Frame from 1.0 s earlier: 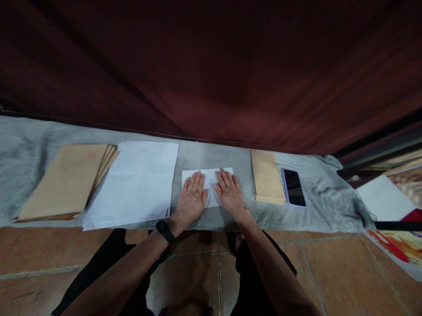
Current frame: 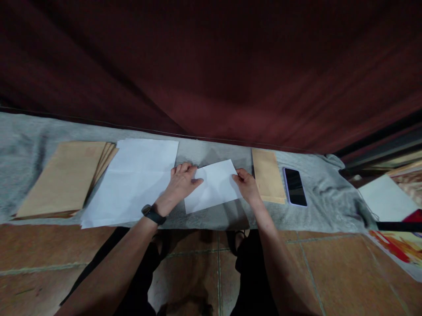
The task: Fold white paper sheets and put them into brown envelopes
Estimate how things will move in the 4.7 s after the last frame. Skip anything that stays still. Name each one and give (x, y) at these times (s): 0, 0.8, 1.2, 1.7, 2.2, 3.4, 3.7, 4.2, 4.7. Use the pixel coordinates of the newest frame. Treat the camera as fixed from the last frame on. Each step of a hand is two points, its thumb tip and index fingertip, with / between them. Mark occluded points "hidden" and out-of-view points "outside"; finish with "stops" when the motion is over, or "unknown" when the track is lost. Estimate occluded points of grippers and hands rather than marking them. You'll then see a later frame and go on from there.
folded white paper sheet: (212, 186) (207, 179) (209, 182) (210, 178) stops
left hand: (200, 179)/(197, 172) (194, 187)/(192, 184) (186, 207)/(203, 195) (196, 184)/(193, 190) (197, 179)/(192, 171) (196, 181)/(198, 174) stops
right hand: (233, 176)/(231, 177) (228, 196)/(214, 185) (226, 198)/(220, 197) (227, 184)/(227, 189) (226, 180)/(227, 183) (226, 174)/(229, 175) (227, 174)/(230, 174) (211, 178)/(210, 171) (206, 182)/(209, 169)

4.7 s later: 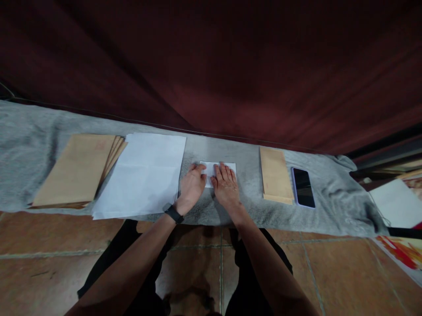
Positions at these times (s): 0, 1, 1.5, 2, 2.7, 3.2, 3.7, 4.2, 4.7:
left hand: (202, 176)/(205, 169) (221, 182)/(216, 168) (210, 180)/(206, 165) (222, 186)/(224, 172) (214, 179)/(210, 165) (206, 177)/(201, 163) (217, 187)/(216, 173) (208, 188)/(212, 178) (209, 176)/(211, 161)
right hand: (213, 179)/(216, 166) (224, 177)/(227, 165) (237, 177)/(240, 166) (217, 179)/(216, 167) (228, 178)/(232, 165) (237, 177)/(242, 165) (223, 185)/(224, 171) (227, 181)/(233, 168) (224, 179)/(219, 169)

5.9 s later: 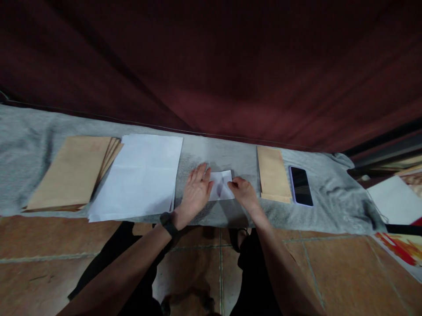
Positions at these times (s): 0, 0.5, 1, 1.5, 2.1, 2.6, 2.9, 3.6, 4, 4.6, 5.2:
left hand: (211, 183)/(212, 170) (214, 194)/(214, 176) (209, 190)/(205, 173) (203, 189)/(198, 173) (214, 202)/(217, 185) (208, 194)/(204, 177) (205, 190)/(199, 174) (205, 188)/(202, 173) (202, 176)/(194, 163) (202, 177)/(199, 169) (217, 192)/(216, 176)
right hand: (229, 184)/(229, 188) (205, 191)/(204, 175) (214, 188)/(216, 173) (225, 184)/(228, 171) (209, 194)/(207, 178) (221, 187)/(223, 172) (227, 183)/(231, 171) (228, 183)/(229, 186) (233, 180)/(234, 181) (231, 181)/(232, 183) (225, 180)/(224, 170)

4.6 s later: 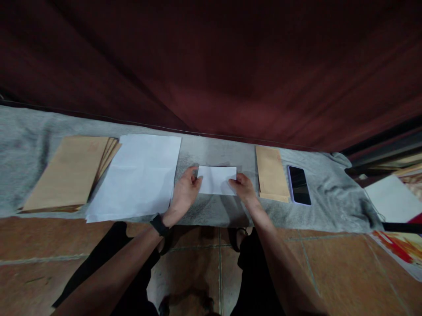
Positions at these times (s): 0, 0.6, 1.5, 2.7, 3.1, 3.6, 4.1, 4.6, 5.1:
left hand: (200, 177)/(197, 169) (215, 191)/(215, 176) (205, 187)/(203, 171) (204, 174)/(204, 163) (203, 195)/(217, 190) (197, 195)/(215, 191) (216, 192)/(213, 176) (209, 192)/(206, 175) (216, 203)/(221, 188)
right hand: (230, 181)/(230, 182) (223, 180)/(222, 170) (225, 182)/(231, 169) (234, 176)/(234, 177) (243, 184)/(232, 186) (213, 189)/(210, 178) (216, 187)/(215, 174) (225, 184)/(230, 170) (235, 179)/(235, 172)

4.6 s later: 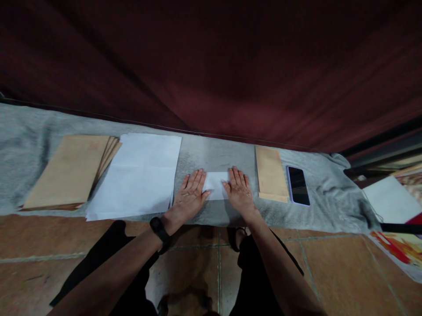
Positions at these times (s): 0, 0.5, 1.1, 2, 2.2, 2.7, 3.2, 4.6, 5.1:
folded white paper sheet: (217, 185) (216, 186) (213, 187) (221, 181) (223, 175) (217, 182) (218, 185) (225, 181) (225, 181)
brown envelope: (69, 170) (69, 170) (69, 170) (69, 170) (69, 170) (69, 170) (68, 169) (90, 135) (194, 164)
left hand: (208, 192)/(206, 175) (216, 203)/(221, 188) (216, 203)/(221, 189) (210, 191)/(215, 182) (204, 178)/(206, 180) (194, 175)/(196, 174) (103, 169)/(77, 173) (105, 151)/(101, 151) (189, 170)/(185, 166)
right hand: (225, 184)/(229, 170) (234, 179)/(235, 172) (239, 181)/(236, 169) (240, 183)/(230, 181) (241, 176)/(242, 184) (234, 181)/(235, 184) (235, 181)/(233, 182) (234, 175)/(237, 167) (214, 181)/(211, 175)

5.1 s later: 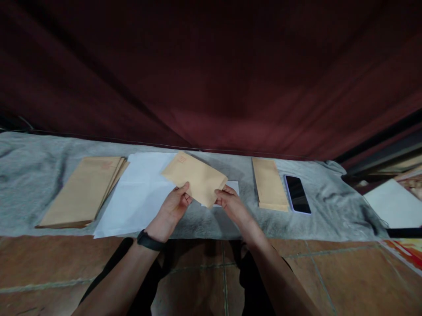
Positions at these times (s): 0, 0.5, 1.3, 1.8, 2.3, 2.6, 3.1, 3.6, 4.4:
folded white paper sheet: (230, 188) (230, 188) (230, 188) (230, 188) (230, 188) (220, 193) (222, 192) (221, 185) (225, 194)
brown envelope: (195, 178) (201, 174) (206, 202) (202, 196) (203, 200) (176, 187) (174, 190) (172, 188) (191, 192)
left hand: (190, 184)/(186, 180) (201, 188)/(197, 188) (201, 220)/(211, 189) (201, 211)/(207, 181) (198, 213)/(213, 189) (174, 199)/(178, 171) (171, 204)/(177, 175) (174, 201)/(177, 173) (190, 205)/(198, 177)
right hand: (214, 193)/(211, 187) (219, 188)/(217, 186) (224, 205)/(220, 199) (246, 182)/(242, 183) (230, 200)/(227, 198) (231, 191)/(239, 188) (235, 191)/(235, 190) (237, 184)/(238, 189) (224, 192)/(223, 198)

